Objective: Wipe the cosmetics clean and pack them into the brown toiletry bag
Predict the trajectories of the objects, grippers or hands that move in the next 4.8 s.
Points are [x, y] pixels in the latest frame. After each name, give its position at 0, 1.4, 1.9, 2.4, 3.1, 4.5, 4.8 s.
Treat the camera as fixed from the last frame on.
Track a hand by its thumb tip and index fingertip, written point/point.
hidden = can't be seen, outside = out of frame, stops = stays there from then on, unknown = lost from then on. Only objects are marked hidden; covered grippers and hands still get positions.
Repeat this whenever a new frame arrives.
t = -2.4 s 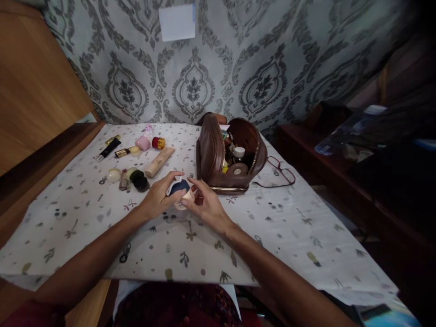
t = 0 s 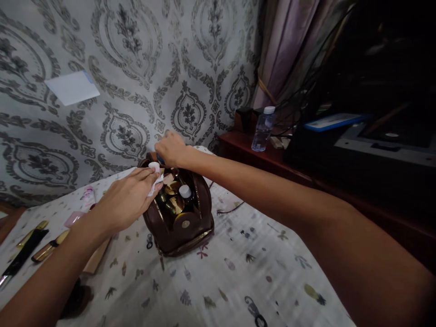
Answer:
white wipe: [157, 183] [158, 183] [159, 182] [114, 198] [79, 260] hidden hidden
left hand: [162, 184]/[161, 174] [165, 184]/[162, 173] [165, 184]/[163, 173] [123, 192]/[130, 184] [84, 259]/[96, 248] [32, 304]/[36, 300] [6, 306]/[26, 305]

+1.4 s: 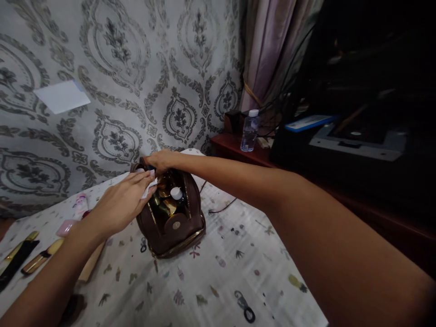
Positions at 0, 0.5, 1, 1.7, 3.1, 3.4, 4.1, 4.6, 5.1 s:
white wipe: [149, 186] [150, 186] [105, 203] [71, 268] hidden hidden [5, 322] hidden hidden
pink jar: [67, 228] [67, 228] [67, 228] [67, 228] [67, 228] [67, 228] [67, 228] [67, 228] [55, 241]
left hand: [156, 187]/[154, 177] [156, 187]/[155, 176] [113, 197]/[121, 189] [76, 266]/[88, 254] [22, 318]/[27, 313] outside/[16, 319] outside/[8, 322] [57, 233]/[57, 224] [49, 255]/[47, 240]

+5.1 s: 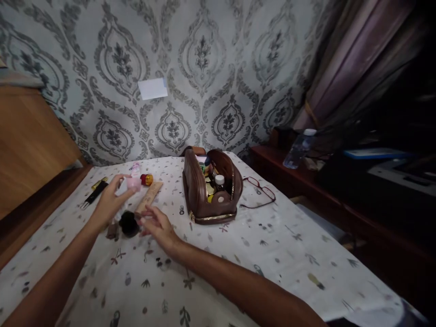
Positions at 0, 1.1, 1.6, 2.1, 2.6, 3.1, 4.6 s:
white wipe: hidden [151, 243] [149, 243] [153, 240] [144, 244] [138, 248] [149, 256]
pink jar: [134, 183] [163, 242] [160, 227] [161, 232] [155, 234] [155, 241] [159, 226]
left hand: [136, 188]/[132, 180] [163, 218]/[171, 217] [139, 218]/[153, 213] [153, 229]/[155, 217] [141, 222]/[149, 220] [137, 219]/[146, 227] [144, 219]/[161, 220]
right hand: [139, 221]/[141, 210] [148, 264]/[151, 230] [151, 251]/[156, 218] [152, 256]/[155, 235] [150, 250]/[156, 232] [148, 260]/[153, 234] [156, 234]/[155, 217]

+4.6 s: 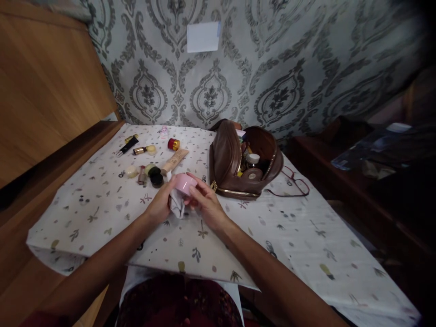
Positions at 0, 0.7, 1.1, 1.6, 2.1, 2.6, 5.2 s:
white wipe: [177, 203] [168, 212] [171, 212] [176, 208] [174, 203] stops
pink jar: [185, 184] [180, 194] [184, 191] [195, 186] [264, 130] [253, 140] hidden
left hand: [178, 173]/[190, 179] [173, 172]/[190, 187] [186, 181]/[189, 200] [188, 182]/[180, 205] [186, 177]/[187, 183] [191, 181]/[189, 186] [185, 179]/[191, 193]
right hand: [188, 188]/[184, 175] [178, 207]/[179, 183] [181, 201]/[183, 181] [191, 195]/[193, 172] [259, 137]/[267, 125] [251, 146]/[255, 139] unknown

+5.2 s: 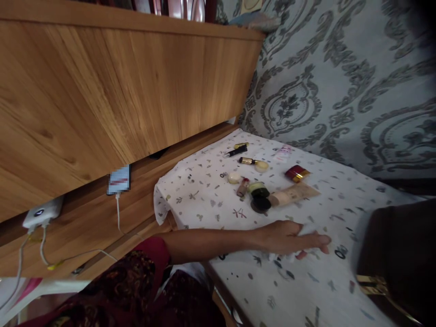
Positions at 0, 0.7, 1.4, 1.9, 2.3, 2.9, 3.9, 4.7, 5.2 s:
white wipe: [289, 253] [315, 256] [322, 268] [316, 256] [315, 260] [298, 179] hidden [319, 260] [316, 259]
red jar with gold lid: [296, 174] [296, 174] [296, 174] [296, 174] [296, 174] [296, 174] [295, 168] [303, 239] [302, 250]
left hand: [332, 240]/[322, 260] [362, 272]/[339, 233] [341, 271]/[351, 262] [335, 252]/[312, 254] [332, 254]/[300, 255] [307, 186]/[308, 177] [308, 177]/[311, 167] [338, 265]/[327, 250] [336, 243]/[312, 243]

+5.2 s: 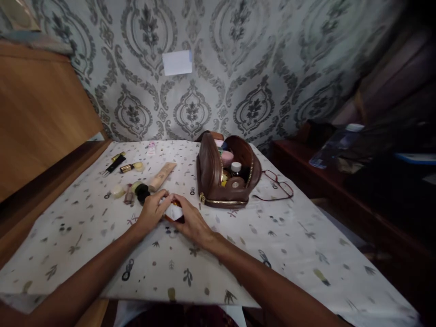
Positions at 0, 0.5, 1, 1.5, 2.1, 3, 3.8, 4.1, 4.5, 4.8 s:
white wipe: [173, 212] [175, 220] [168, 213] [154, 214] [162, 211] [157, 201] [166, 200] stops
red jar with gold lid: [176, 209] [177, 213] [170, 222] [169, 209] [170, 214] [166, 212] [171, 205] [173, 208] [176, 207] [178, 205]
left hand: [173, 195]/[170, 203] [182, 209]/[178, 193] [174, 195]/[173, 200] [170, 194]/[176, 199] [172, 194]/[171, 200] [170, 196]/[163, 199] [176, 203]/[177, 195] [175, 201]/[172, 198] [179, 208]/[169, 205] [175, 202]/[172, 197]
right hand: [171, 220]/[169, 198] [177, 223]/[168, 206] [164, 236]/[162, 209] [162, 224]/[166, 198] [163, 224]/[166, 201] [167, 221]/[166, 204] [168, 213]/[175, 200] [170, 221]/[170, 200] [177, 216]/[175, 200] [179, 215]/[177, 201]

